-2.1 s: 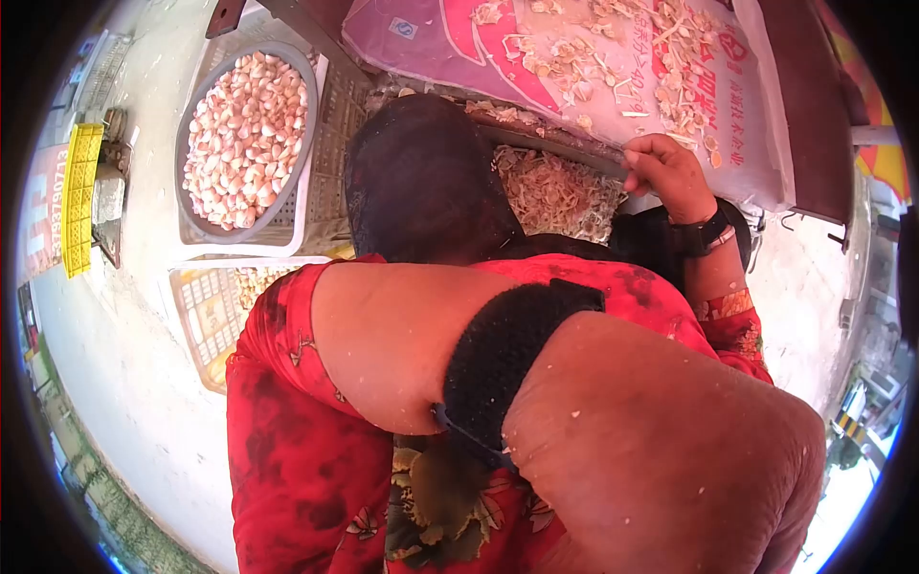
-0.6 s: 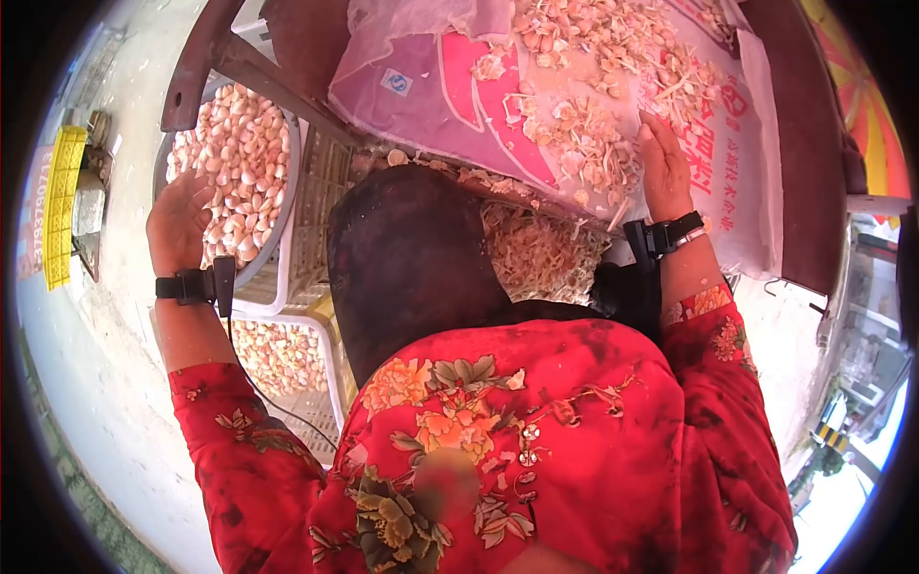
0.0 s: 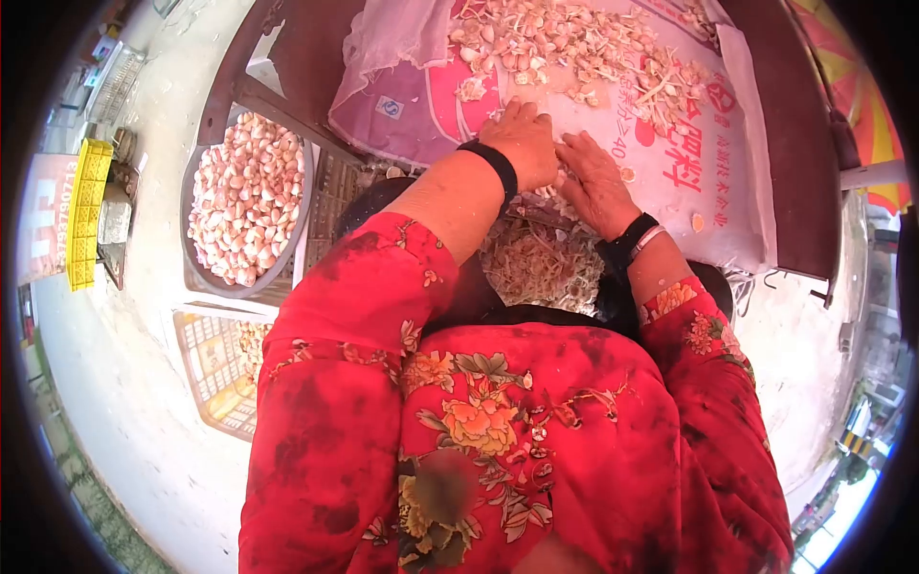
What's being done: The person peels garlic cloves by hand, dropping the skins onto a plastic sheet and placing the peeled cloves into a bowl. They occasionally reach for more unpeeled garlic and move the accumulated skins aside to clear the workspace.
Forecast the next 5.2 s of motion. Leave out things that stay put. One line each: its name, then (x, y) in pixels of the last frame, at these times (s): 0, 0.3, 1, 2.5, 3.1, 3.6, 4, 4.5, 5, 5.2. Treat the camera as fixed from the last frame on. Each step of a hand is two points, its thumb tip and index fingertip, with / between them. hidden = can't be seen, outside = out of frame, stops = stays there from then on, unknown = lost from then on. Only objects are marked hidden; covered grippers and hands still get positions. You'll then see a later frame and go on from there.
clump of dry garlic skins: (553, 194) (585, 255) hidden hidden hidden hidden hidden hidden hidden hidden
handful of garlic cloves: hidden hidden hidden hidden hidden hidden (538, 148) (546, 156) (548, 171) (550, 157)
garlic clove: hidden hidden hidden hidden hidden hidden hidden hidden (606, 104) (584, 116)
left hand: (541, 159)/(543, 129) (564, 254)/(576, 226) (562, 132)/(571, 138) (575, 176)/(581, 186) (579, 158)/(583, 168) (574, 147)/(583, 163) (554, 108)/(569, 140) (565, 122)/(574, 144) (572, 132)/(576, 145) (571, 113)/(580, 129)
right hand: (560, 182)/(559, 144) (600, 259)/(593, 235) (583, 98)/(585, 91) (617, 132)/(604, 122) (755, 240)/(727, 263) (749, 220)/(715, 209) (683, 68)/(690, 66) (616, 81)/(612, 62) (612, 110)/(609, 96) (595, 122)/(591, 105)

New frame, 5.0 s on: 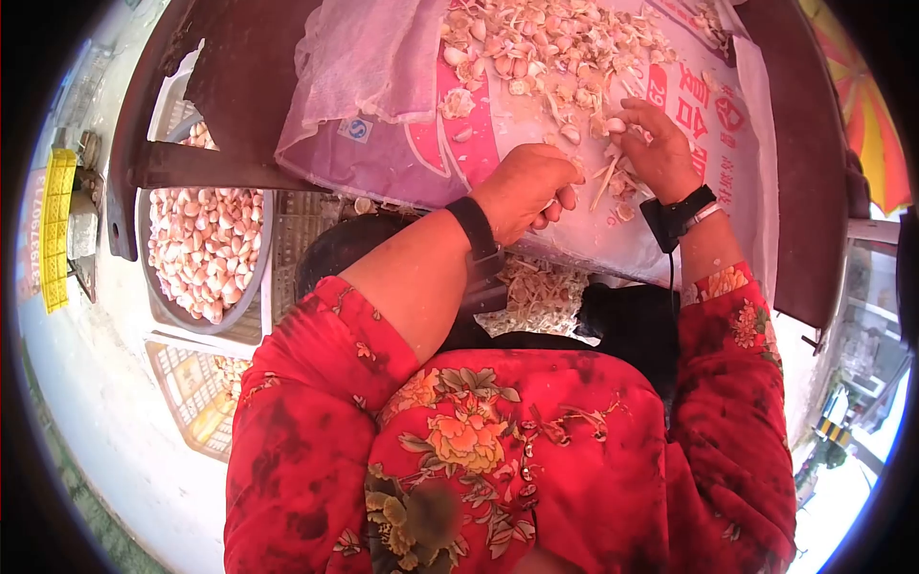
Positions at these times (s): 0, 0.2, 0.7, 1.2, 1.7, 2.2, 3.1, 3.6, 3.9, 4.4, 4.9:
handful of garlic cloves: (547, 212) (551, 197) (551, 217) (551, 237) (550, 257) (552, 215) (566, 202) (559, 208) (556, 208) (559, 221) (558, 280)
garlic clove: (615, 125) (595, 150) (586, 171) (613, 201) hidden hidden hidden hidden hidden hidden hidden
garlic clove: hidden hidden hidden hidden hidden hidden hidden hidden hidden (607, 189) (610, 271)
left hand: (579, 168)/(580, 182) (581, 147)/(588, 165) (583, 163)/(581, 183) (574, 247)/(572, 254) (590, 216)/(591, 258) (582, 191)/(587, 201) (585, 172)/(588, 197) (583, 176)/(589, 202) (583, 178)/(585, 203) (596, 191)/(598, 211) (602, 262)/(603, 264)
right hand: (620, 133)/(619, 117) (605, 155)/(604, 136) (587, 181)/(587, 166) (616, 208)/(601, 189) (645, 212)/(639, 200) (635, 160)/(635, 152) (589, 243)/(596, 237) (634, 142)/(627, 130) (649, 136)/(647, 124) (617, 203)/(609, 164) (621, 282)/(617, 260)

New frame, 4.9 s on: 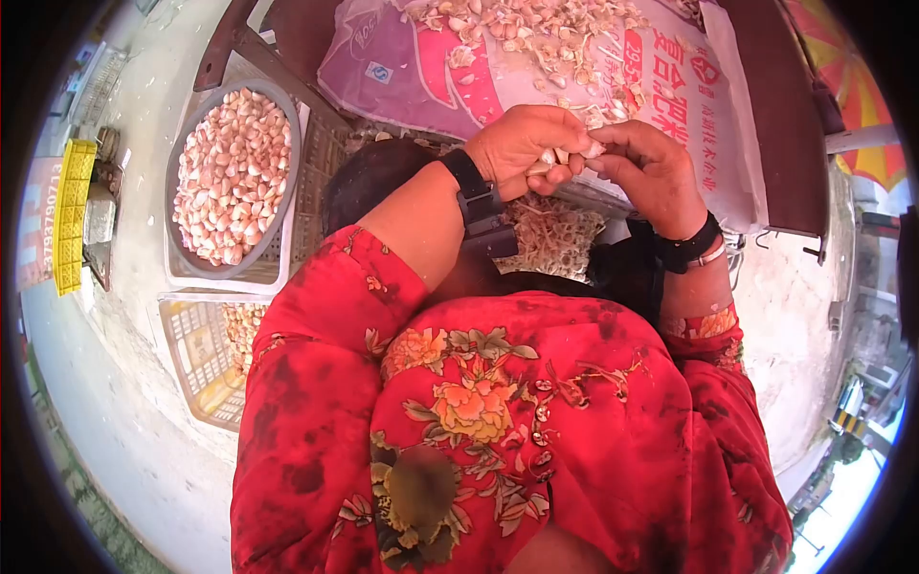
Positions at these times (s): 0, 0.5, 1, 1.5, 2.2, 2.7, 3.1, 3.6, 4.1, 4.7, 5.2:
handful of garlic cloves: (549, 159) (697, 421) hidden hidden hidden hidden hidden hidden hidden hidden hidden
handful of garlic cloves: hidden hidden hidden hidden hidden (564, 157) (527, 143) (530, 136) (533, 129) (542, 134) (541, 136)
garlic clove: (592, 148) (719, 498) hidden hidden hidden hidden hidden hidden hidden hidden hidden
left hand: (583, 138)/(586, 145) (700, 503)/(721, 483) outside (446, 413)/(559, 425) (178, 168)/(189, 157) (568, 114)/(588, 149) (542, 107)/(542, 133) (543, 100)/(545, 122) (544, 97)/(553, 114) (555, 105)/(564, 120) (556, 107)/(564, 122)
right hand: (603, 157)/(596, 136) (649, 149)/(640, 144) (619, 109)/(616, 95) (609, 115)/(621, 106) (622, 116)/(618, 102) (593, 138)/(583, 126) (599, 89)/(597, 85) (574, 76)/(574, 75) (580, 81)/(568, 73) (710, 195)/(677, 202) (763, 264)/(714, 260)

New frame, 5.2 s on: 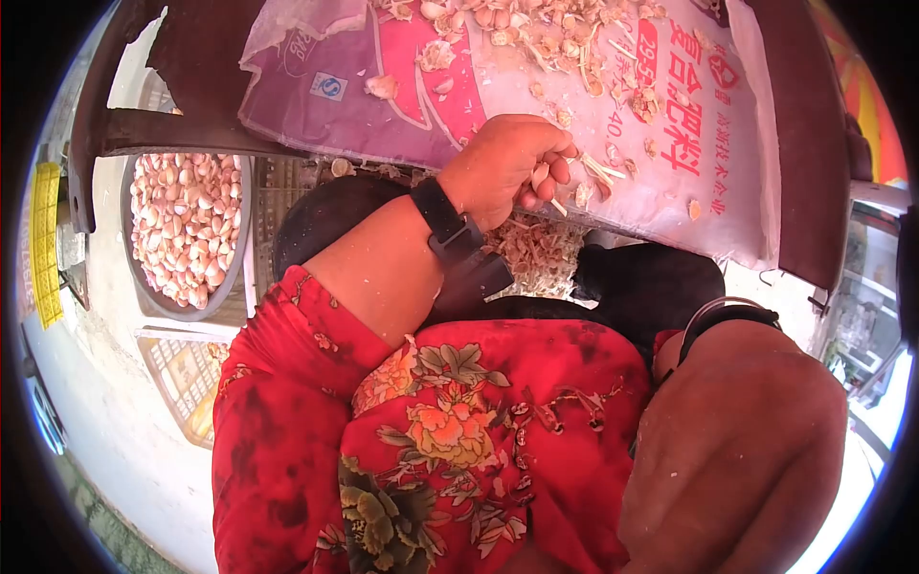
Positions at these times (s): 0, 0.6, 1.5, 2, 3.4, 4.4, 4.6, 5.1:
handful of garlic cloves: (540, 175) (545, 175) (536, 162) (535, 169) hidden hidden hidden (526, 127)
garlic clove: hidden hidden (580, 64) (579, 115) (493, 299) hidden hidden hidden
left hand: (563, 139)/(570, 156) (568, 135)/(577, 159) (554, 121)/(565, 140) (556, 127)/(564, 143) (476, 217)/(532, 258) unknown
right hand: outside (786, 505)/(771, 507) (585, 73)/(579, 54) (604, 125)/(584, 100) (530, 316)/(508, 301) unknown

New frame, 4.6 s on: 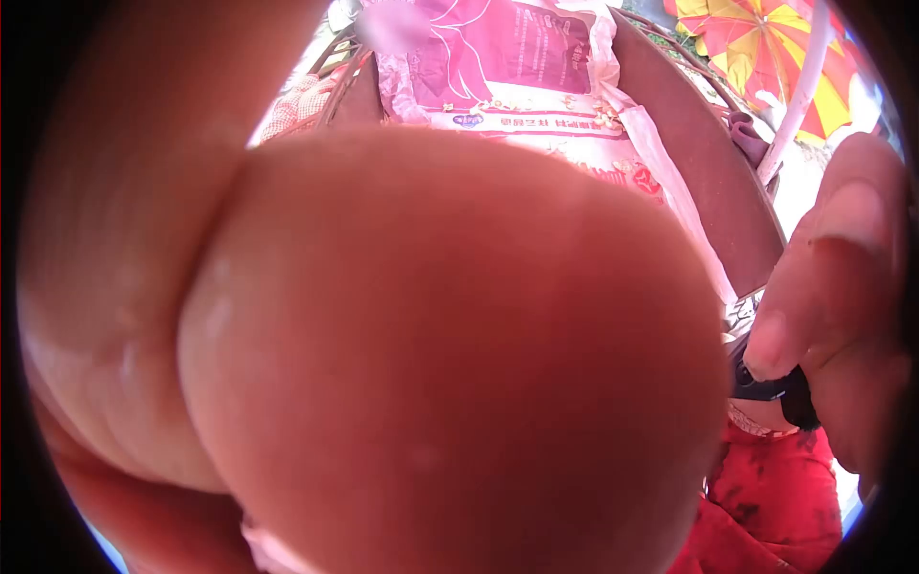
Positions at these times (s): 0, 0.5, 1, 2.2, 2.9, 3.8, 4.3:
handful of garlic cloves: hidden (473, 287) hidden hidden hidden (498, 290) (488, 286)
left hand: (602, 314)/(640, 151) (483, 263)/(495, 262) (503, 273)/(511, 276) (511, 282)/(521, 286) (511, 280)/(520, 283) (500, 264)/(510, 272) (493, 264)/(501, 275)
right hand: (612, 337)/(579, 199) (532, 175)/(541, 139) (491, 237)/(480, 212) (528, 221)/(511, 217) (556, 192)/(552, 190) (512, 274)/(510, 275) (536, 304)/(537, 297)

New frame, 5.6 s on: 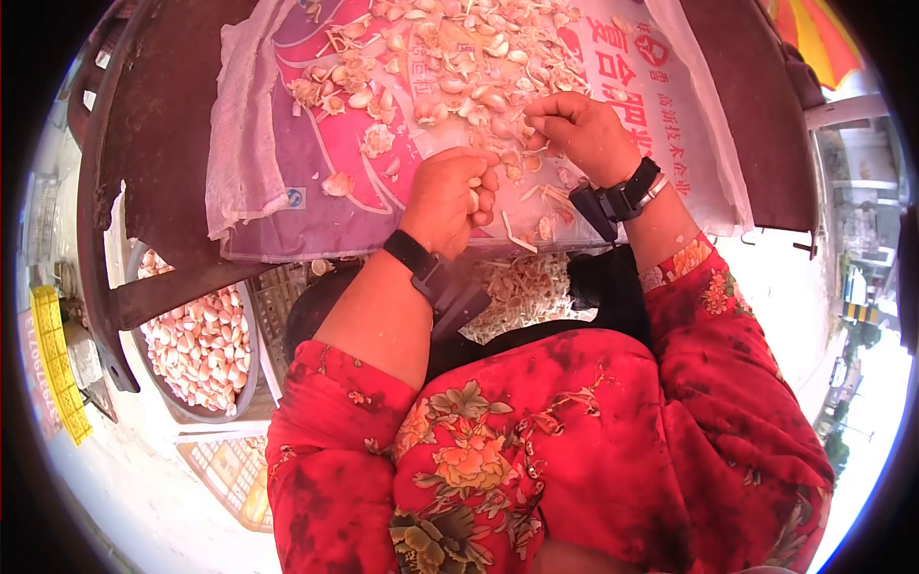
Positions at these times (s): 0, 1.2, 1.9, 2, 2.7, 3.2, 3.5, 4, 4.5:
handful of garlic cloves: (474, 195) (484, 200) (476, 183) (474, 182) (472, 185) (465, 167) (477, 178) (482, 188) (485, 190)
left hand: (482, 161)/(493, 159) (479, 154)/(498, 175) (483, 151)/(495, 165) (480, 149)/(493, 161) (481, 150)/(495, 159) (450, 124)/(482, 137) (478, 142)/(497, 152) (489, 149)/(502, 164) (493, 152)/(505, 169)
right hand: (539, 121)/(529, 118) (503, 193)/(490, 159) (556, 89)/(557, 75) (555, 88)/(554, 77) (525, 32)/(519, 27) (518, 34)/(515, 25) (491, 17)/outside (561, 32)/(561, 39) (515, 14)/(499, 3)

